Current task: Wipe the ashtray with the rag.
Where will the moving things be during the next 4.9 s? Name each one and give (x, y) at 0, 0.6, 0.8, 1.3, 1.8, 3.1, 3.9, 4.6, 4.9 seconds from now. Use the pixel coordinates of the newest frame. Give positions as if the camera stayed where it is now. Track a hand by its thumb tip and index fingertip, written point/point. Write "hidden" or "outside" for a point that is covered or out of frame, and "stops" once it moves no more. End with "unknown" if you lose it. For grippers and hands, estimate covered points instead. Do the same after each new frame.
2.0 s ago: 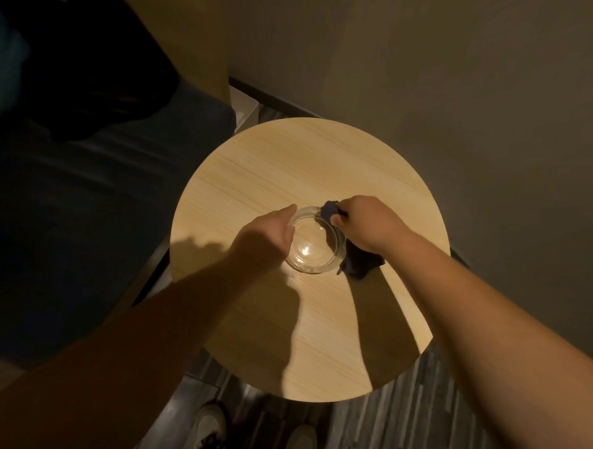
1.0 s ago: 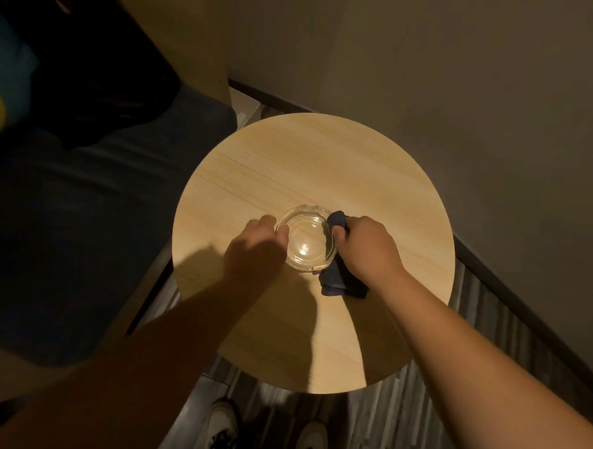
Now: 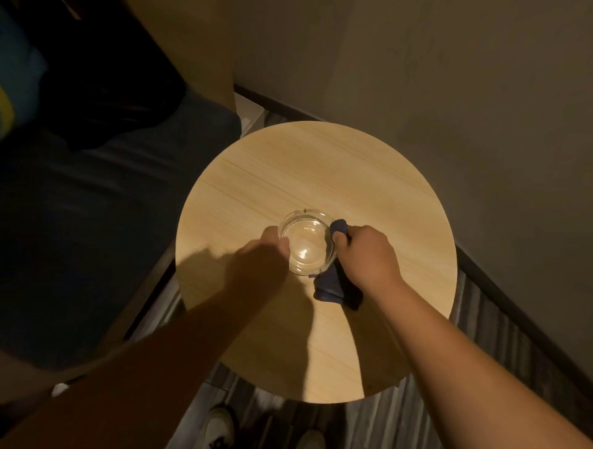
clear glass ashtray: (308, 243) (308, 224) (308, 221) (307, 219) (309, 225) (297, 237) (296, 245) (303, 246) (299, 251)
dark blue rag: (336, 276) (347, 253) (348, 250) (344, 247) (347, 246) (347, 255) (345, 255) (295, 211) (295, 217)
left hand: (284, 248)/(275, 249) (277, 215)/(271, 211) (278, 215)/(274, 210) (279, 213)/(272, 210) (278, 214)/(274, 209) (283, 211)/(282, 204) (283, 213)/(279, 211) (260, 223)/(254, 241) (273, 228)/(271, 220)
right hand: (339, 231)/(346, 251) (336, 213)/(347, 231) (335, 211)/(342, 229) (338, 203)/(337, 221) (331, 198)/(326, 207) (313, 211)/(316, 214) (300, 215)/(302, 214) (292, 213)/(293, 213) (292, 221)/(295, 219)

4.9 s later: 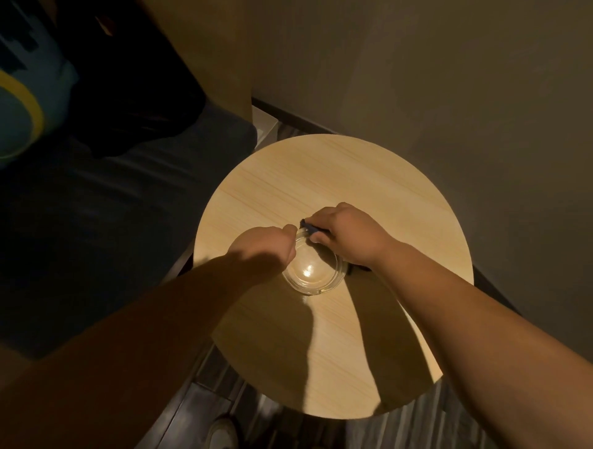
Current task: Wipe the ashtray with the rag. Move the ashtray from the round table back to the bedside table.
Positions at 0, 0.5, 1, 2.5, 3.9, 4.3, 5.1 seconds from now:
clear glass ashtray: (314, 262) (300, 255) (303, 252) (303, 252) (295, 258) (155, 322) hidden
dark blue rag: (312, 229) (379, 283) (426, 338) (375, 336) (356, 343) (356, 343) hidden
left hand: (289, 238)/(287, 231) (284, 232)/(272, 229) (433, 308)/(434, 284) (363, 409)/(349, 343) (288, 292)/(272, 220) (165, 377)/(111, 274) unknown
right hand: (309, 232)/(312, 230) (383, 243)/(368, 244) (437, 292)/(426, 304) (398, 420)/(398, 360) (297, 295)/(321, 222) (184, 364)/(183, 245) unknown

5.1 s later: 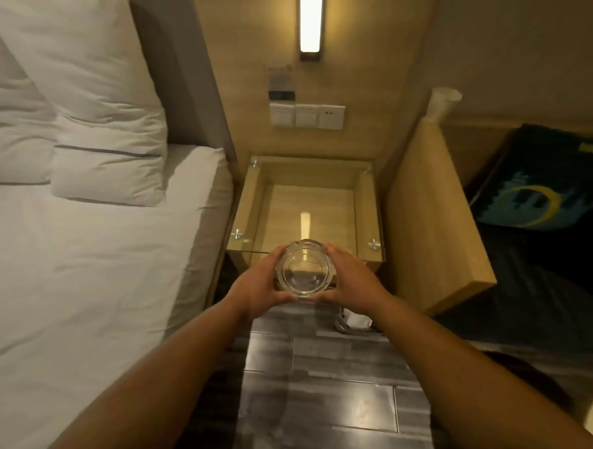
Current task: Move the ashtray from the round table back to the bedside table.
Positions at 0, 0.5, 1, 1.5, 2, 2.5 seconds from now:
clear glass ashtray: (305, 268) (252, 204) (262, 157) stops
left hand: (301, 299)/(289, 242) (251, 226)/(242, 184) (263, 168)/(256, 141) (257, 172)/(250, 149) stops
right hand: (309, 299)/(321, 240) (257, 228)/(264, 183) (267, 173)/(272, 145) (264, 174)/(269, 149) stops

